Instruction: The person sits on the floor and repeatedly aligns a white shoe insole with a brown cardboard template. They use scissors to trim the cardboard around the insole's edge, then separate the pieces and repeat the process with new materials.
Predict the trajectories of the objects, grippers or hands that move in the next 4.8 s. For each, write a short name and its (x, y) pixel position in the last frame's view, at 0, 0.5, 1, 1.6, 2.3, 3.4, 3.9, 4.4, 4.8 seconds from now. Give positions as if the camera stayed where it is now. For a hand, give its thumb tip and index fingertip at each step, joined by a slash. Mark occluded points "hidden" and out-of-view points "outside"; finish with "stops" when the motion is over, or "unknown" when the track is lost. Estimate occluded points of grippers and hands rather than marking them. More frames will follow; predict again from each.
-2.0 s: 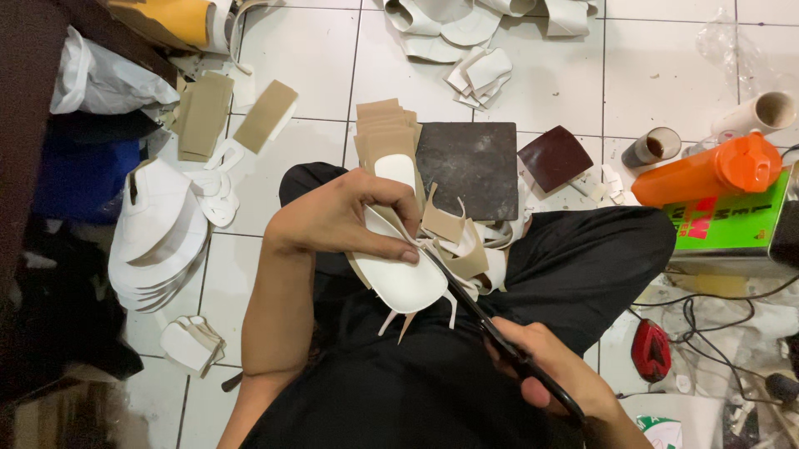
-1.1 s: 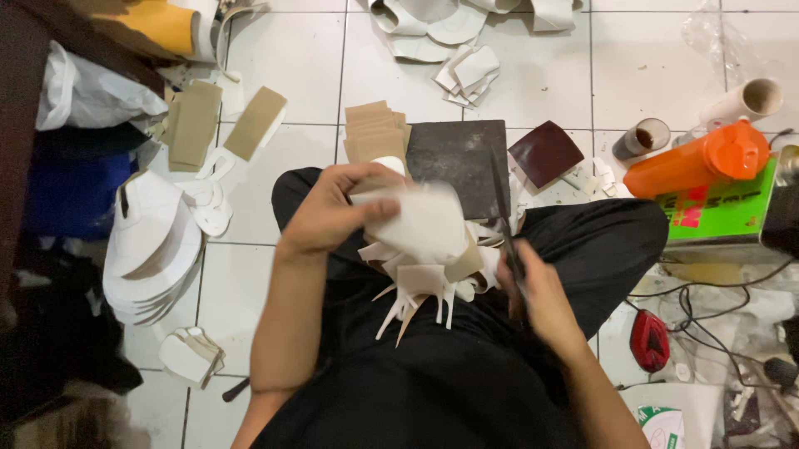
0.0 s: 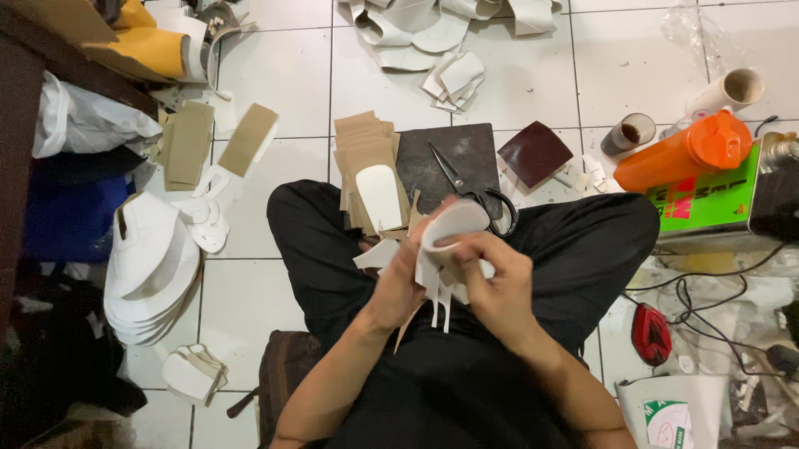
white insole piece with tan backing: (447, 233) (458, 240) (451, 234) (449, 241) (442, 245) (424, 225) stops
left hand: (412, 234)/(454, 205) (439, 233)/(443, 212) (453, 239)/(439, 206) (454, 245)/(456, 247) (430, 240)/(446, 239) (440, 213)/(436, 211) (426, 215)/(441, 230) (455, 240)/(437, 215) (454, 228)/(447, 226)
right hand: (452, 243)/(448, 252) (497, 209)/(487, 222) (499, 201)/(490, 215) (486, 202)/(479, 216) (472, 202)/(471, 216) (458, 217)/(462, 207) (461, 214)/(454, 224) (471, 226)/(468, 220) (453, 224)/(455, 222)

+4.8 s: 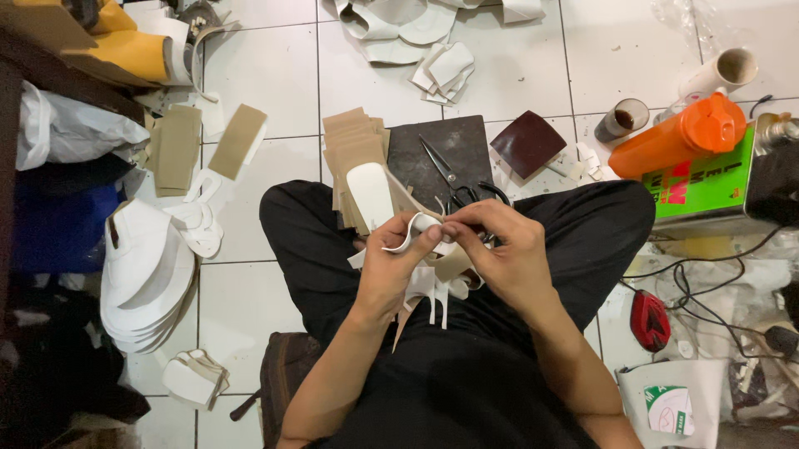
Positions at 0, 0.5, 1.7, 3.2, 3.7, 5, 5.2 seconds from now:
white insole piece with tan backing: (418, 227) (421, 227) (428, 236) (428, 237) (429, 238) (442, 240) (457, 234)
left hand: (445, 227)/(438, 225) (444, 240)/(435, 240) (458, 238)/(449, 253) (459, 247)/(448, 270) (437, 243)/(440, 272) (406, 221)/(406, 214) (408, 222)/(410, 217)
right hand: (443, 224)/(445, 221) (451, 215)/(447, 223) (459, 223)/(462, 219) (465, 226)/(463, 231) (461, 223)/(465, 225) (435, 265)/(470, 239) (434, 258)/(478, 225)

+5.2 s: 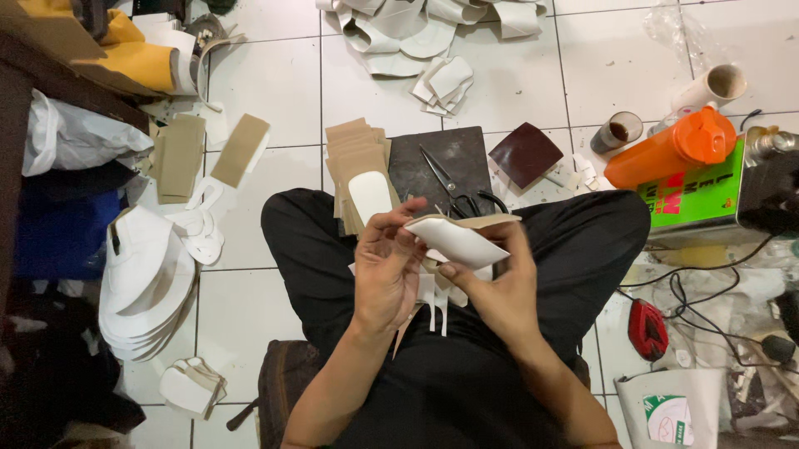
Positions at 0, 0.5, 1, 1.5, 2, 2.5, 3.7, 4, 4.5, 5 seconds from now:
white insole piece with tan backing: (457, 239) (473, 279) (474, 283) (485, 265) (476, 266) (474, 300) (445, 262) (444, 262) (439, 260) (439, 251)
left hand: (409, 227)/(411, 223) (451, 265)/(447, 259) (452, 275)/(450, 253) (449, 270)/(447, 268) (441, 262)/(440, 262) (453, 273)/(449, 262) (434, 257)/(430, 242) (434, 254)/(428, 242) (422, 241)/(414, 247) (441, 254)/(426, 249)
right hand: (434, 263)/(477, 231) (463, 293)/(463, 281) (472, 302)/(477, 306) (464, 289)/(475, 290) (460, 292)/(480, 302) (475, 329)/(455, 309) (452, 272)/(463, 246) (466, 247)/(472, 250) (457, 242)/(459, 239) (444, 250)/(454, 241)

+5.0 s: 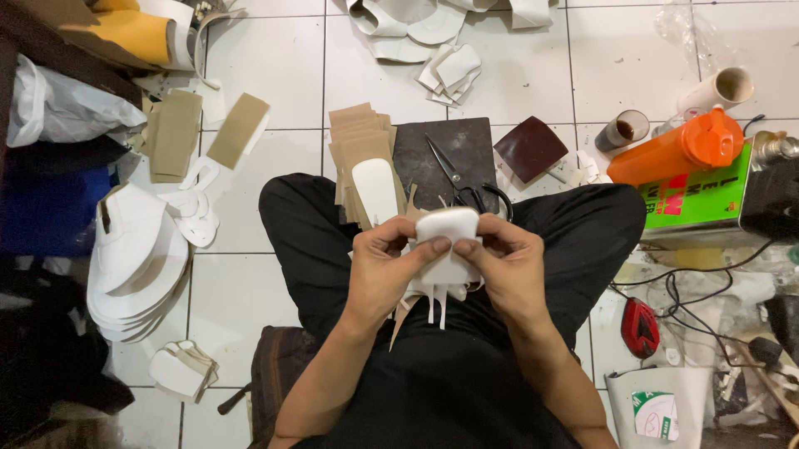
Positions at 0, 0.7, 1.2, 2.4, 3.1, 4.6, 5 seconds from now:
white insole piece with tan backing: (446, 243) (447, 241) (446, 243) (449, 243) (458, 223) (442, 84) (442, 84)
left hand: (448, 247)/(432, 241) (437, 234)/(426, 230) (440, 226)/(440, 219) (448, 250)/(439, 229) (449, 228)/(442, 218) (389, 182)/(343, 152) (375, 166)/(361, 163)
right hand: (451, 243)/(461, 234) (464, 225)/(476, 223) (463, 220)/(468, 215) (451, 244)/(468, 229) (465, 200)/(475, 189) (471, 136)/(486, 118) (466, 220)/(482, 193)

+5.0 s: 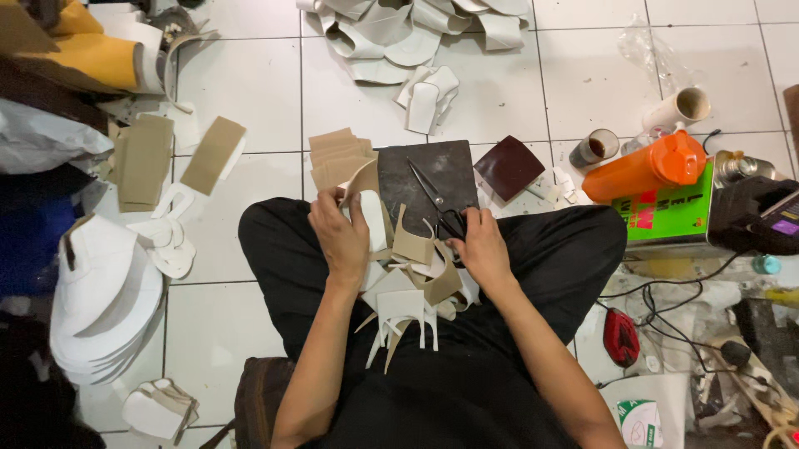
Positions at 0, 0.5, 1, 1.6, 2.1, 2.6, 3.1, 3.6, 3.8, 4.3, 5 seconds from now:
black scissors: (447, 216) (470, 227) (483, 251) (462, 279) (454, 357) (459, 366) (451, 356) (453, 362) (455, 366) (456, 370) (473, 353)
white insole piece with tan backing: (370, 218) (363, 245) (403, 271) (370, 273) (395, 289) (406, 285) (399, 292) (395, 303) (393, 309) (382, 321) (392, 300)
left hand: (358, 196)/(344, 193) (336, 203)/(330, 182) (428, 290)/(424, 261) (406, 280)/(395, 266) (415, 290)/(402, 255) (427, 284)/(400, 250) (399, 271)/(395, 239) (412, 288)/(412, 276) (412, 297)/(416, 279) (416, 314)/(415, 311) (392, 300)/(375, 294)
right hand: (450, 243)/(465, 216) (454, 250)/(457, 237) (434, 286)/(451, 266) (459, 294)/(429, 283) (463, 383)/(423, 334) (483, 394)/(420, 342) (477, 401)/(444, 370) (491, 407)/(450, 369) (500, 411)/(452, 373) (496, 417)/(466, 387) (511, 401)/(475, 380)

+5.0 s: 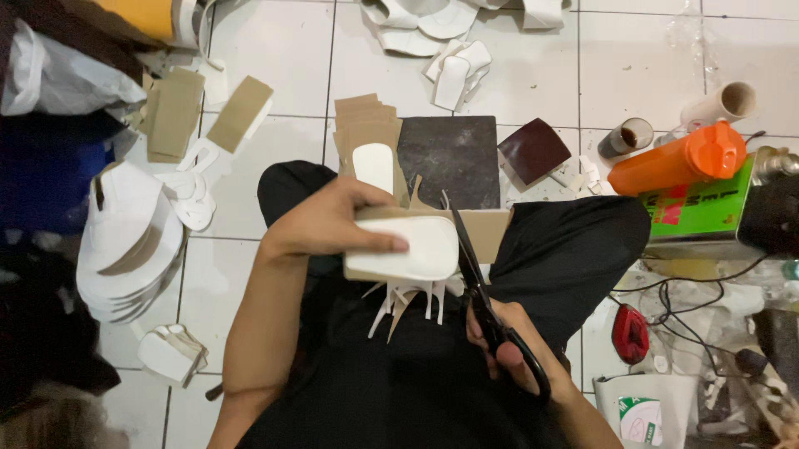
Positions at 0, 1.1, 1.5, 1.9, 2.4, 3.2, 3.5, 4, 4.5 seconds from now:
black scissors: (482, 299) (476, 327) (477, 333) (477, 328) (489, 284) (469, 172) stops
white insole piece with tan backing: (406, 247) (390, 258) (384, 266) (385, 267) (400, 232) (429, 210) (459, 210) (458, 238) (451, 225)
left hand: (406, 249)/(389, 244) (400, 259)/(400, 233) (402, 264)/(397, 239) (403, 265)/(396, 243) (402, 223)/(406, 198) (428, 205)/(448, 200) (403, 203)/(434, 192) (449, 255)/(447, 239) (455, 211)/(458, 218)
right hand: (515, 353)/(479, 340) (523, 372)/(481, 360) (509, 382)/(493, 365) (510, 380)/(493, 359) (497, 315)/(490, 319) (422, 254)/(430, 227) (441, 237)/(447, 231) (501, 209)/(489, 215) (484, 195)/(483, 209)

